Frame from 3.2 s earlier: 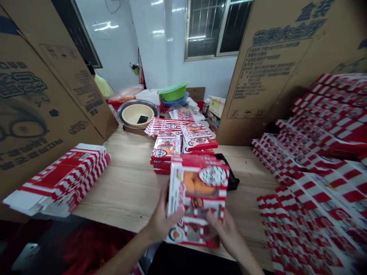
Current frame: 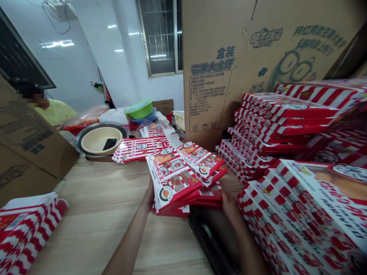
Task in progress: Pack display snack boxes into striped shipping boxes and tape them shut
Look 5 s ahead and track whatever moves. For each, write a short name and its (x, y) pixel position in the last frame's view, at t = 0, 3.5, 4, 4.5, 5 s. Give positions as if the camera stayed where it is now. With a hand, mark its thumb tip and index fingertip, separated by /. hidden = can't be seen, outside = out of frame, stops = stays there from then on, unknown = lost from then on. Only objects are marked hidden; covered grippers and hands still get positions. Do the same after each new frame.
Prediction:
large pile of display snack boxes: (185, 176) (212, 163) stops
red-and-white striped shipping box: (142, 147) (145, 147) (137, 151) (135, 216) (129, 207)
left hand: (155, 175)/(164, 175) (153, 156)/(152, 152) (135, 165)/(134, 162) (120, 265)/(130, 253) (111, 214)/(63, 212)

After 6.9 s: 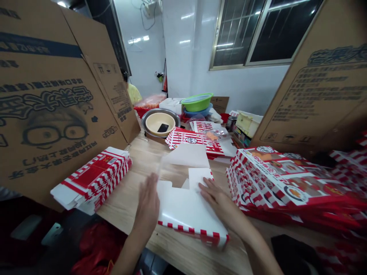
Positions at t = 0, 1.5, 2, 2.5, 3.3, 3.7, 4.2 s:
red-and-white striped shipping box: (186, 200) (191, 212) (193, 217) (169, 201) (139, 133) (146, 139) (145, 134)
left hand: (154, 192)/(155, 178) (176, 175)/(178, 166) (155, 179)/(171, 188) (158, 177)/(163, 160) (114, 122)/(113, 116) (127, 140)/(123, 129) (159, 139)/(162, 133)
right hand: (204, 192)/(198, 184) (199, 191)/(196, 168) (214, 174)/(213, 168) (209, 204)/(202, 180) (201, 154)/(202, 154) (198, 148)/(196, 150) (204, 149)/(201, 150)

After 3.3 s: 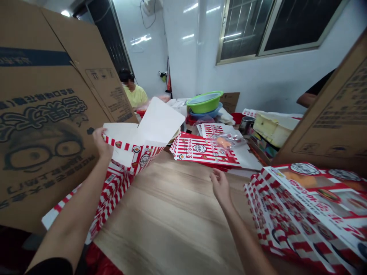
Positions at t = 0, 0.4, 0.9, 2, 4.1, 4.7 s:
red-and-white striped shipping box: (138, 145) (147, 149) (144, 147) stops
red-and-white striped shipping box: (205, 150) (205, 149) (206, 149) (181, 172) (186, 227) (203, 233)
left hand: (107, 137)/(105, 129) (126, 153)/(121, 141) (159, 155)/(162, 147) (172, 203)/(176, 195) (196, 236)/(197, 238) (174, 234)/(185, 218)
right hand: (211, 171)/(212, 169) (207, 159)/(204, 161) (214, 162)/(210, 162) (206, 183)/(203, 175) (206, 243)/(196, 214) (218, 215)/(232, 192)

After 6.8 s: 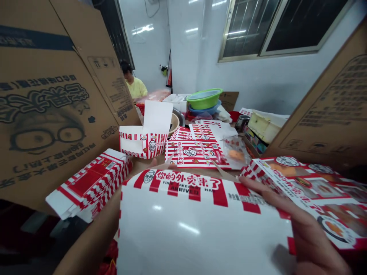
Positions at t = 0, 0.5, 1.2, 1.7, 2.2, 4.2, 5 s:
red-and-white striped shipping box: (201, 222) (186, 152) (145, 108) (144, 113) stops
red-and-white striped shipping box: (194, 151) (194, 151) (194, 151) (196, 151) (207, 137) (181, 214) (182, 213)
right hand: (295, 247)/(266, 194) outside/(362, 180) (214, 190)/(211, 189) (216, 195)/(212, 196) (223, 187)/(215, 185) unknown

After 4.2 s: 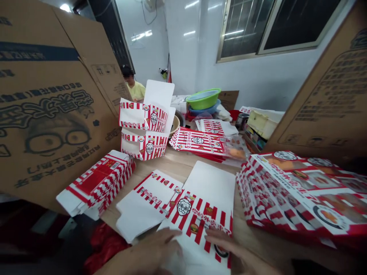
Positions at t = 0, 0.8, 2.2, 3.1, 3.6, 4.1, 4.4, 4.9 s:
red-and-white striped shipping box: (183, 210) (185, 211) (178, 237) (182, 242) (183, 243) (182, 236) (185, 234) (182, 244)
left hand: (172, 274)/(180, 251) (184, 244)/(186, 212) outside/(197, 212) (199, 232)/(196, 231) (151, 211)/(146, 186) (159, 206)/(166, 187) (168, 204)/(164, 169) (169, 208)/(178, 201)

